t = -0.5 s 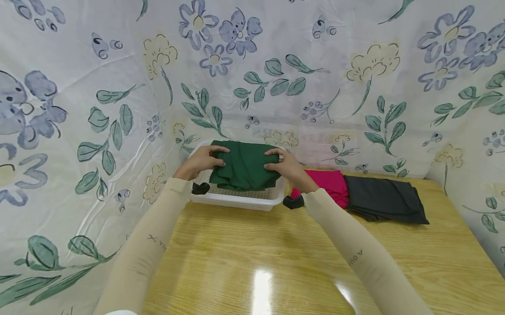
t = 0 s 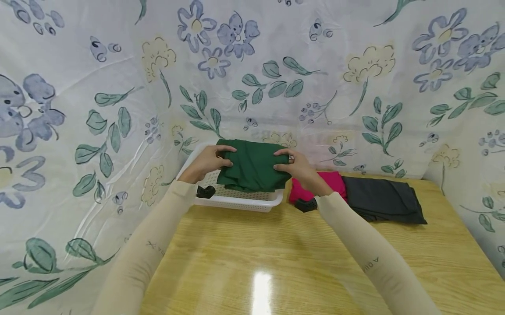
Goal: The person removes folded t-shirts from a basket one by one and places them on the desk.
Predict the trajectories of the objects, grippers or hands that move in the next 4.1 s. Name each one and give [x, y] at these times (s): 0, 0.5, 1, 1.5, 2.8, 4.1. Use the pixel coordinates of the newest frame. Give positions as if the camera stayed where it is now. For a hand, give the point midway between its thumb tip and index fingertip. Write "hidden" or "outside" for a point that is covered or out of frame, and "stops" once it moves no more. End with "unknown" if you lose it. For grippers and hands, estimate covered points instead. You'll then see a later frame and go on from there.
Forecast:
dark green folded t-shirt: [252, 165] [264, 166] [281, 168] [296, 175] [331, 198] [344, 232]
left hand: [222, 157] [233, 157] [247, 160] [260, 166] [296, 190] [309, 222]
right hand: [261, 160] [273, 161] [289, 164] [303, 169] [341, 193] [352, 225]

